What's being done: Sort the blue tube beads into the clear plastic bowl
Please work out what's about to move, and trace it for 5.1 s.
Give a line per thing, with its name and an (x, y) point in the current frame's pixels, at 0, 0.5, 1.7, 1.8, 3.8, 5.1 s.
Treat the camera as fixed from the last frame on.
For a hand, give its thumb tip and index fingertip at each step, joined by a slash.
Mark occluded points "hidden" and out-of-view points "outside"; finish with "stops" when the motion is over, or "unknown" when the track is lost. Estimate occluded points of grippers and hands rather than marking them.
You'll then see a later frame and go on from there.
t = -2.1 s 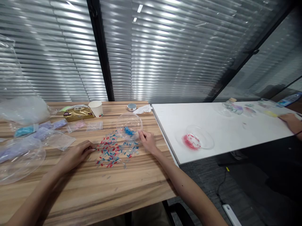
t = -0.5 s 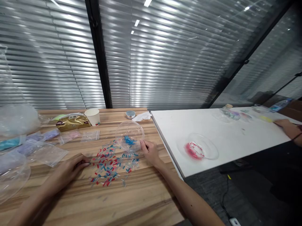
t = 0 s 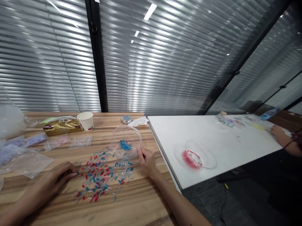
clear plastic bowl with blue beads: (126, 141) (124, 142) (127, 143) (126, 144) (124, 146) (105, 174)
right hand: (139, 149)/(141, 160) (138, 150)/(139, 161) (139, 151)/(140, 162) (139, 152)/(139, 163) (138, 154)/(140, 166) (126, 169)/(132, 181)

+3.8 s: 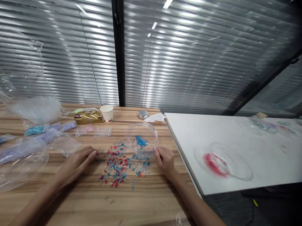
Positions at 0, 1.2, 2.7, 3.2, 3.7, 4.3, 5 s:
clear plastic bowl with blue beads: (142, 139) (125, 163) (93, 138) (117, 150) (137, 142) (145, 136) (149, 190)
right hand: (156, 149)/(157, 161) (144, 162)/(149, 174) (137, 169)/(139, 181) (138, 161)/(136, 171) (151, 147)/(152, 162) (158, 142)/(158, 155) (174, 188)/(182, 212)

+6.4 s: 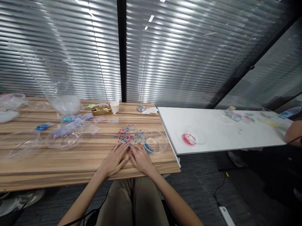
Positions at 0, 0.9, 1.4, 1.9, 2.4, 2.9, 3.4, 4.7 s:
right hand: (131, 154)/(128, 148) (128, 155)/(128, 148) (129, 157)/(127, 148) (132, 155)/(128, 146) (132, 154)/(129, 145) (132, 153)/(129, 144) (130, 154)/(131, 143) (132, 154)/(127, 148)

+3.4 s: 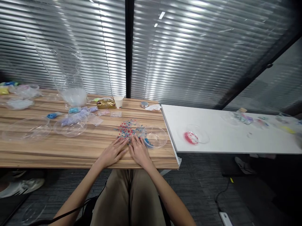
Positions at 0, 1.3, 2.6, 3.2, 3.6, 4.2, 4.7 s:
left hand: (126, 152)/(130, 140) (124, 150)/(131, 143) (124, 151)/(131, 145) (124, 151)/(130, 148) stops
right hand: (129, 146)/(131, 136) (132, 147)/(127, 141) (132, 147)/(128, 142) (132, 147)/(128, 143) stops

